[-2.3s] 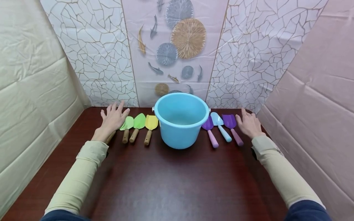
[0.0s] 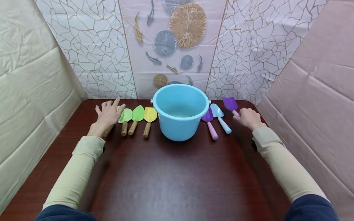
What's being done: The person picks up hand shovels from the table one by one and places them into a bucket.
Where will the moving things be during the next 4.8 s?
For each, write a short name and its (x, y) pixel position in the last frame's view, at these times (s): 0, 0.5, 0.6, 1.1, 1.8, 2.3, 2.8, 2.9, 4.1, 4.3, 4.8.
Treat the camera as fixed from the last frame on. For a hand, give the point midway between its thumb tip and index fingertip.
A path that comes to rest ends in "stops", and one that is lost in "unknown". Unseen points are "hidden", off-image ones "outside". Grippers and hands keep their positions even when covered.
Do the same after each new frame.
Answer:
purple square shovel with pink handle: (233, 110) (230, 105) (230, 104) (228, 98) (222, 93) (214, 91) (203, 94) (202, 95) (190, 105) (190, 106) (191, 109)
right hand: (241, 117) (238, 111) (238, 110) (238, 106) (232, 100) (224, 97) (214, 101) (213, 101) (200, 105) stops

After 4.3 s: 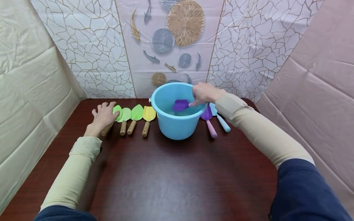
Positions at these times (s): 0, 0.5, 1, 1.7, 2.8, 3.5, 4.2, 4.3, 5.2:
purple square shovel with pink handle: (189, 105) (190, 107) (193, 109) (196, 110) stops
right hand: (198, 104) (198, 105) (198, 105) (199, 106) (199, 105) (205, 74) (221, 90) (222, 93) (222, 100)

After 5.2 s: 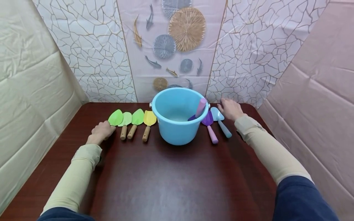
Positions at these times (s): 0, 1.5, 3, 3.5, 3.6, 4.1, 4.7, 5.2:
bright green pointed shovel with wooden handle: (112, 125) (111, 116) (123, 104) (125, 102) (125, 101) (135, 98) (146, 96) (151, 96)
left hand: (115, 129) (114, 120) (124, 108) (126, 106) (127, 106) (136, 103) (147, 100) (153, 100)

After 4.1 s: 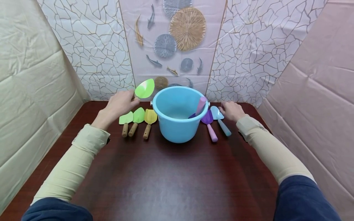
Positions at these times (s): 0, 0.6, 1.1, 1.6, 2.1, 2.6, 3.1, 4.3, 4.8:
bright green pointed shovel with wooden handle: (136, 96) (147, 94) (152, 94) (157, 96) (160, 98) (163, 102) (162, 105) (163, 111) (163, 111)
left hand: (137, 101) (148, 99) (154, 98) (155, 97) (160, 98) (163, 100) (165, 101) (169, 105) (168, 106)

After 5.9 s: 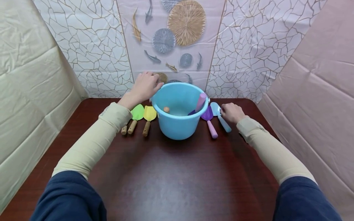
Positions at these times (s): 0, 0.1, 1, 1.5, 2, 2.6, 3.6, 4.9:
pale green shovel with wooden handle: (125, 127) (125, 127) (125, 127) (125, 127) (126, 120) (124, 118) (125, 106) (129, 92)
left hand: (165, 85) (160, 85) (131, 125) (131, 127) (130, 127) (128, 123) (128, 110) (133, 98)

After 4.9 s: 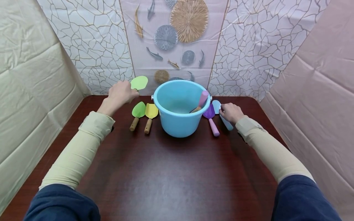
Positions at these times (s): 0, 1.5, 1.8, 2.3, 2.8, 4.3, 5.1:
pale green shovel with wooden handle: (132, 89) (149, 89) (154, 90) (158, 89) (161, 89) (167, 96) (170, 99)
left hand: (135, 96) (148, 94) (151, 95) (154, 93) (158, 91) (168, 95) (171, 98)

